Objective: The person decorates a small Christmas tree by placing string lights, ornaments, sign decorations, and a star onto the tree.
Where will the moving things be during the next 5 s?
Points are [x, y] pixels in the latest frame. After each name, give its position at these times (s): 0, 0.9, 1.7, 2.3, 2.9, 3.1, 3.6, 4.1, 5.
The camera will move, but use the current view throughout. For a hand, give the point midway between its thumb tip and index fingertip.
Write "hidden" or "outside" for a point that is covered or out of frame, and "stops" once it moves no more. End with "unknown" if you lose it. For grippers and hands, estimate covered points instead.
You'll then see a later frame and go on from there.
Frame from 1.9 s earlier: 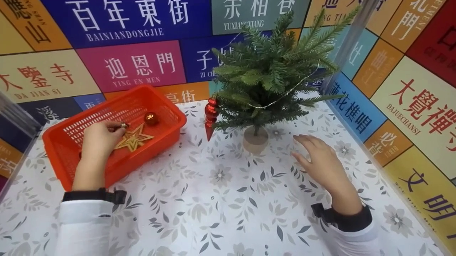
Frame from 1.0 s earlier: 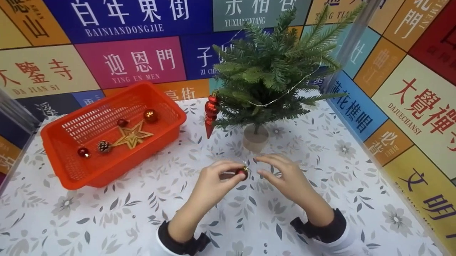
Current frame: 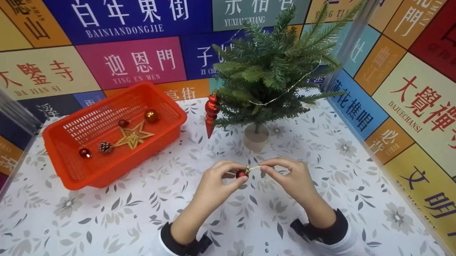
small red ball ornament: [242, 174] [246, 176] [244, 159] [238, 133] [237, 127] [240, 126] [240, 126] [239, 130] [237, 132]
left hand: [251, 170] [251, 162] [247, 142] [240, 118] [238, 106] [238, 104] [242, 101] [241, 108] [214, 106]
right hand: [265, 165] [252, 161] [250, 141] [246, 120] [250, 109] [251, 109] [253, 109] [252, 114] [268, 128]

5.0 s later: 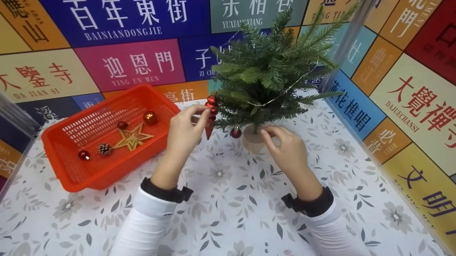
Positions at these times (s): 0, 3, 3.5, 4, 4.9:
small shiny red ball ornament: [83, 155] hidden hidden [127, 145] [183, 137]
right hand: [267, 129] [292, 139] [293, 139] [295, 138] [286, 137]

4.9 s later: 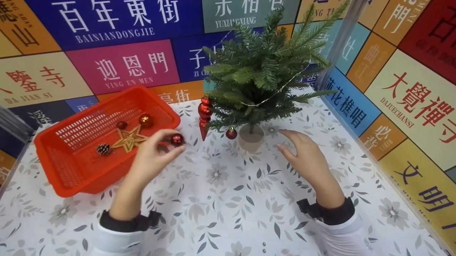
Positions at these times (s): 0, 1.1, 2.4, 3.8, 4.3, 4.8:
small shiny red ball ornament: [177, 140] [236, 169] [259, 180] [251, 172] [255, 159] [254, 137]
left hand: [187, 139] [249, 169] [259, 172] [264, 149] [268, 133] [259, 113]
right hand: [282, 136] [252, 172] [261, 165] [268, 152] [268, 135] [269, 113]

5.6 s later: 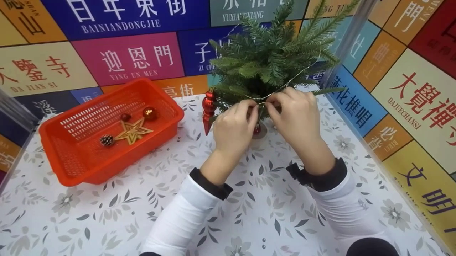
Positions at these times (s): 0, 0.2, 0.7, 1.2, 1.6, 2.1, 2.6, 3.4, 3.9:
small shiny red ball ornament: [256, 129] [258, 128] [258, 129] [259, 130] [222, 107] stops
left hand: [260, 101] [261, 103] [259, 107] [257, 111] [265, 143] [253, 146] [254, 147] [250, 141] [249, 135]
right hand: [273, 98] [274, 99] [273, 102] [274, 104] [277, 125] [274, 136] [263, 126] [266, 136] [259, 130]

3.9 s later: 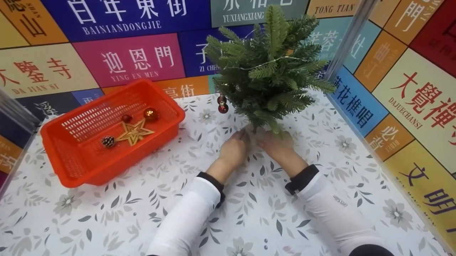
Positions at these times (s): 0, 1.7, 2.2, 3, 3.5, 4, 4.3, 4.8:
pine cone ornament: [108, 142] hidden hidden [140, 111] [204, 145] [227, 160] [230, 165] [238, 176]
right hand: [260, 130] [291, 130] [290, 131] [287, 131] [275, 142] [251, 151] [253, 155] [251, 160]

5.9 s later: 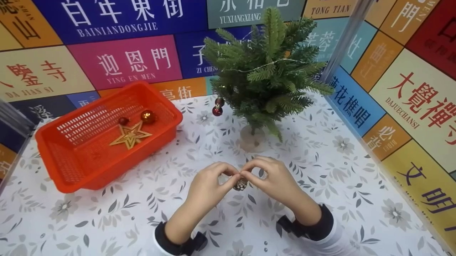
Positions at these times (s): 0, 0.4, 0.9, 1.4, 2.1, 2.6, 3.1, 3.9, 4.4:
pine cone ornament: [240, 183] [238, 175] [233, 149] [234, 130] [241, 132] [240, 132] stops
left hand: [243, 172] [241, 163] [237, 131] [237, 112] [243, 111] [243, 115] [230, 129] [250, 146] [251, 145]
right hand: [246, 170] [249, 161] [245, 132] [249, 111] [254, 112] [256, 119] [259, 138] [266, 137] [266, 134]

